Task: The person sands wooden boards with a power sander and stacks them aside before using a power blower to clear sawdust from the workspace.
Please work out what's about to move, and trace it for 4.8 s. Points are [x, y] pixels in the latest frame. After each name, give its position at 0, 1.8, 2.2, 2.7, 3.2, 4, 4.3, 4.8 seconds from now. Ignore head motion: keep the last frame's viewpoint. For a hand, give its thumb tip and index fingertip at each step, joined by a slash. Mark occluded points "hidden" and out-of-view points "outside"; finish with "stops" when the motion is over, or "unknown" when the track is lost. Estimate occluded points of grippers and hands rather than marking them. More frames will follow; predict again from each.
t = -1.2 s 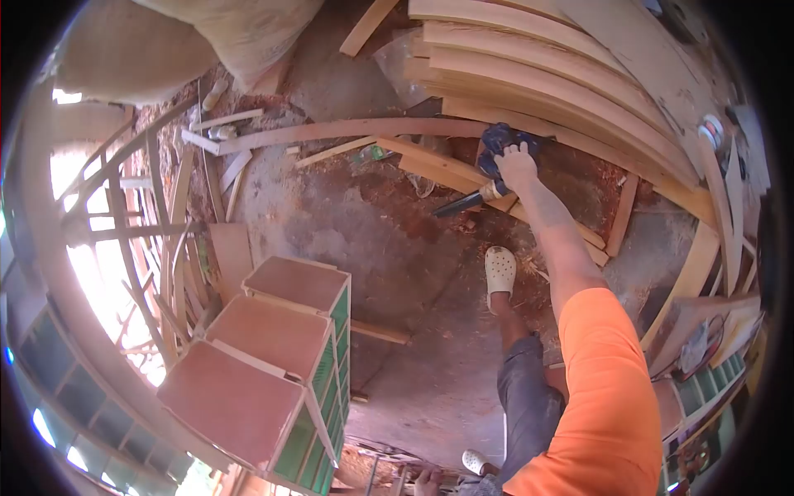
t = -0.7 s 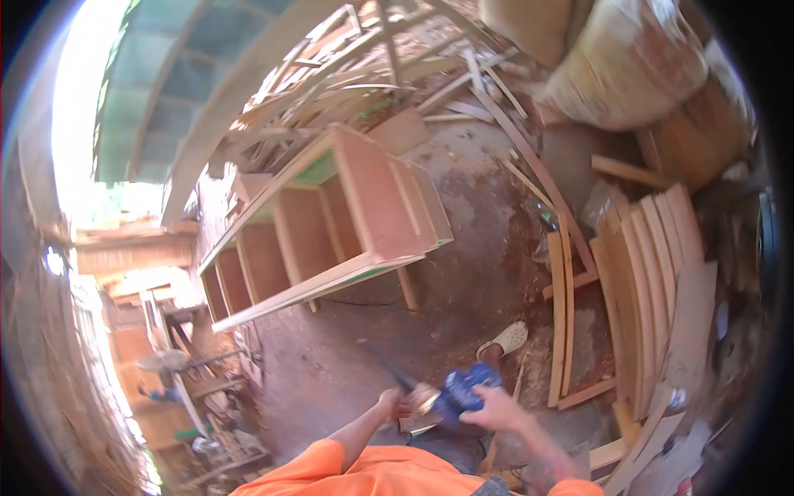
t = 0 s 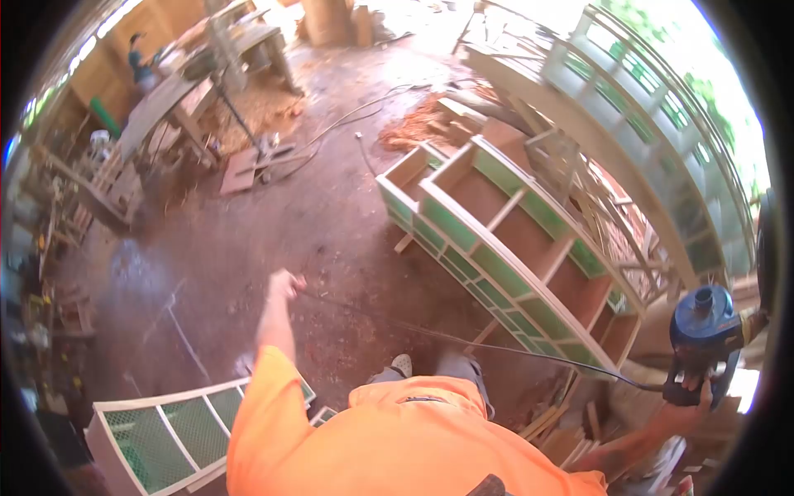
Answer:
blue power blower: [705, 332] outside [422, 1] outside outside outside outside [415, 58]
black blower nozzle with taped end: [753, 322] hidden outside outside outside outside [467, 5] [422, 72]
black blower power cord: [471, 343] [423, 95] [381, 2] outside [411, 27] [440, 41] [432, 39] [431, 81]
left hand: [298, 278]/[300, 277] [335, 86]/[337, 84] [386, 1]/[388, 3] outside/[401, 1] [444, 25]/[441, 33] [429, 34]/[429, 36] [416, 30]/[413, 31] [422, 73]/[424, 75]
right hand: [701, 382]/[703, 368] outside outside outside outside outside outside [416, 56]/[418, 59]

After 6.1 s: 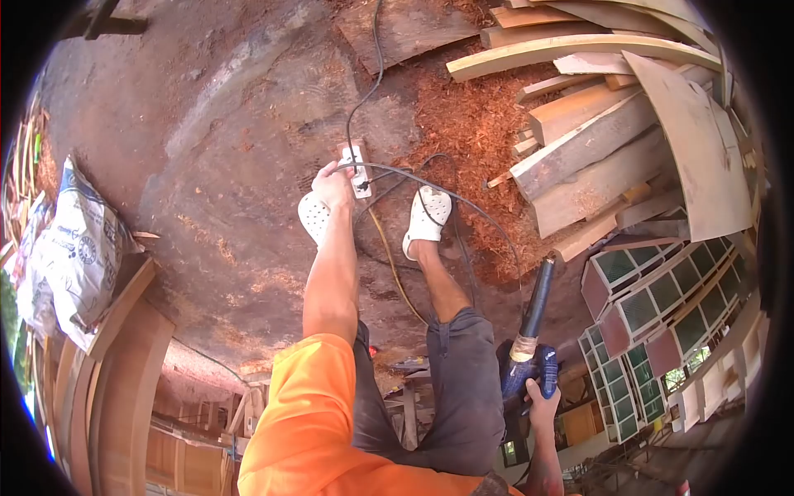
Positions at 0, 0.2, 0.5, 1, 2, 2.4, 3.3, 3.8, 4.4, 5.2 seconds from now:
blue power blower: [526, 372] [526, 371] [527, 369] [525, 368] [530, 436] outside hidden hidden hidden hidden
black blower nozzle with taped end: [535, 310] [532, 310] [530, 309] [530, 308] [461, 417] outside outside outside outside outside
black blower power cord: [440, 190] [443, 171] [449, 166] [462, 169] [507, 346] outside hidden hidden hidden hidden
left hand: [340, 166]/[337, 161] [348, 167]/[342, 161] [356, 162]/[348, 161] [356, 166]/[347, 166] [376, 293]/[393, 271] [351, 433]/[357, 416] [387, 492]/[380, 481] outside/[384, 485] outside/[408, 490] unknown
right hand: [529, 382]/[534, 387] [529, 382]/[534, 386] [528, 381]/[533, 386] [525, 380]/[530, 385] [489, 471]/[517, 449] outside unknown

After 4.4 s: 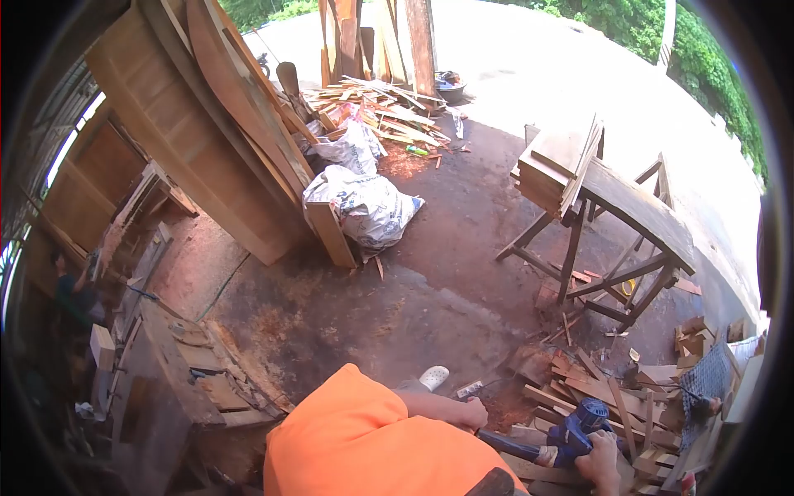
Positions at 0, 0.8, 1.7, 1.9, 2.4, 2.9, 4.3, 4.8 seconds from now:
blue power blower: [578, 432] [560, 424] [543, 425] [562, 446] [551, 440] [536, 427] [412, 339] [398, 324]
black blower nozzle with taped end: [515, 448] [531, 470] [502, 468] [517, 443] [513, 446] [497, 444] [456, 368] [452, 357]
left hand: [474, 429]/[472, 424] [493, 494]/[529, 481] [511, 457]/[527, 454] [504, 399]/[494, 409] [512, 420]/[497, 424] [535, 392]/[528, 411] [405, 339]/[404, 342] [391, 344]/[388, 341]
right hand: [580, 458]/[587, 446] [571, 450]/[578, 434] [551, 453]/[563, 437] [566, 457]/[571, 449] [555, 459]/[563, 450] [537, 447]/[547, 438] [481, 433]/[486, 428] [493, 378]/[498, 371]

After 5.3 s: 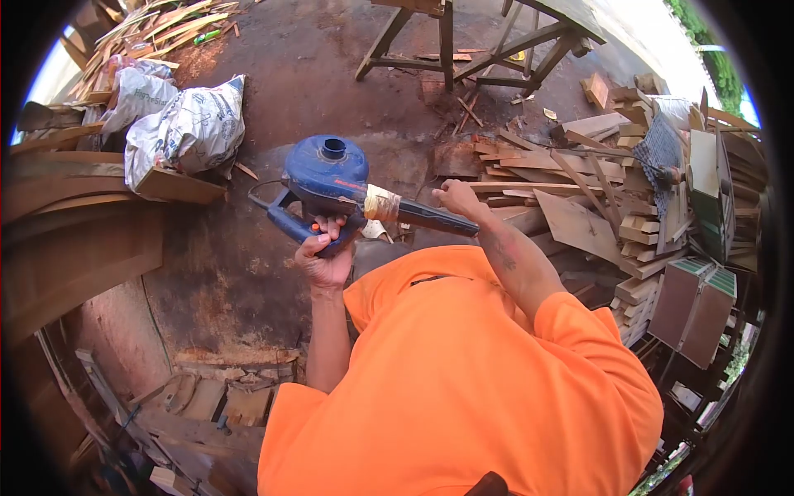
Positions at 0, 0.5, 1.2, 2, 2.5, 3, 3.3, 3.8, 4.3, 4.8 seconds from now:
blue power blower: [323, 188] [304, 167] [279, 93] [284, 175] [402, 122] [450, 78] [411, 102] [353, 140] [429, 121] [494, 91]
black blower nozzle with taped end: [419, 215] [396, 177] [380, 83] [418, 117] [418, 117] [418, 117] [418, 117] [415, 123] [478, 115] [533, 84]
black blower power cord: [254, 192] [232, 173] [209, 113] [325, 114] [366, 119] [431, 36] [412, 79] [388, 116] [433, 87] hidden
left hand: [327, 237]/[322, 227] [328, 208]/[320, 200] [285, 140]/[278, 136] [291, 189]/[290, 186] [410, 133]/[401, 133] [457, 98]/[448, 92] [409, 111]/[404, 109] [341, 139]/[345, 141] [432, 122]/[427, 123] [490, 118]/[494, 100]
right hand: [436, 194]/[445, 190] [440, 196]/[443, 185] [433, 94]/[424, 97] [467, 128]/[475, 132] [459, 153]/[457, 160] [457, 137]/[455, 129] [443, 149]/[443, 147] [425, 135]/[427, 132] [468, 129]/[465, 132] [521, 95]/[512, 95]

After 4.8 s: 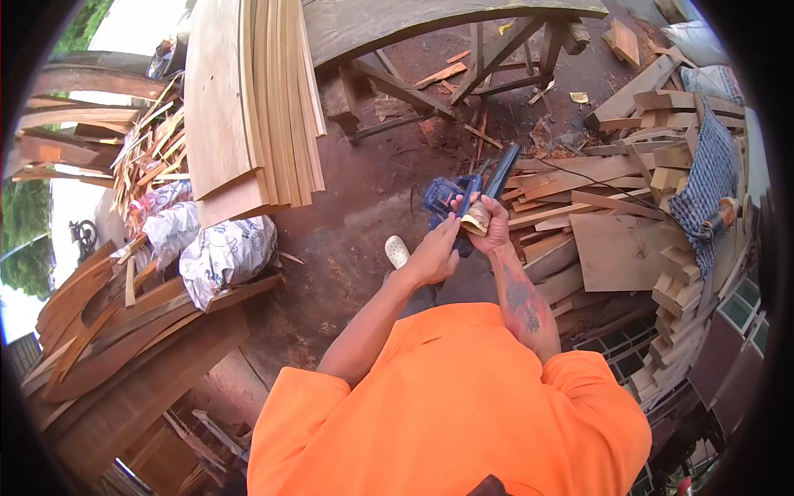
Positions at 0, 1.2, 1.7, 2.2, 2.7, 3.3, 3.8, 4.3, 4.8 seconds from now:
blue power blower: [449, 205] [473, 231] [446, 234] [419, 243] [400, 255] [426, 273] [410, 274] [409, 281] [420, 274]
black blower nozzle with taped end: [494, 186] [539, 292] [529, 288] [516, 328] [499, 337] [481, 336] [486, 346] [463, 365] [459, 370]
left hand: [449, 248]/[452, 218] [424, 253]/[421, 265] [429, 241]/[429, 209] [387, 232]/[395, 236] [384, 270]/[393, 260] [401, 291]/[407, 270] [386, 319]/[398, 286] [383, 314]/[393, 289] [400, 289]/[410, 270]
right hand: [486, 196]/[476, 198] [516, 247]/[515, 232] [487, 256]/[482, 250] [477, 291]/[495, 274] [472, 295]/[487, 269] [471, 327]/[500, 309] [482, 341]/[494, 319] [454, 380]/[454, 362] [451, 360]/[447, 339]

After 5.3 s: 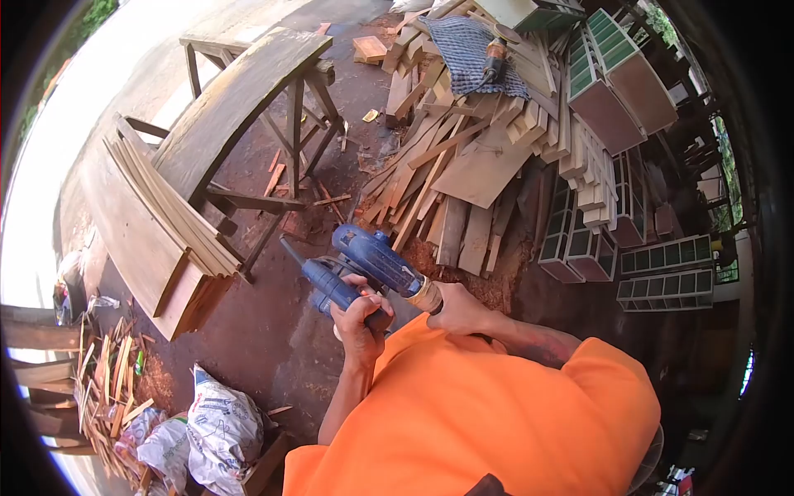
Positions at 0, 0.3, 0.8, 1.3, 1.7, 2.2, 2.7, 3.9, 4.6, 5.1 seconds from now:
blue power blower: [360, 267] [399, 263] [526, 206] [525, 227] [501, 234] [493, 249] [512, 238] [576, 247] [522, 218] [507, 226]
black blower nozzle with taped end: [434, 301] [458, 306] [562, 271] [549, 286] [517, 311] [464, 310] [472, 300] [563, 272] [521, 264] [504, 264]
black blower power cord: hidden hidden hidden [531, 191] hidden hidden hidden hidden [543, 229] [530, 218]
left hand: [370, 299]/[362, 280] [408, 291]/[398, 276] [533, 239]/[523, 229] [524, 232]/[520, 231] [520, 245]/[519, 242] [410, 301]/[407, 295] [417, 333]/[414, 337] [575, 243]/[562, 246] [520, 211]/[520, 208] [504, 229]/[502, 228]
right hand: [428, 318]/[426, 299] [448, 323]/[446, 309] [522, 251]/[525, 220] [549, 256]/[554, 233] [522, 227]/[506, 233] [501, 245]/[498, 248] [528, 239]/[528, 241] [589, 247]/[576, 247] [532, 302]/[532, 298] [499, 329]/[501, 335]

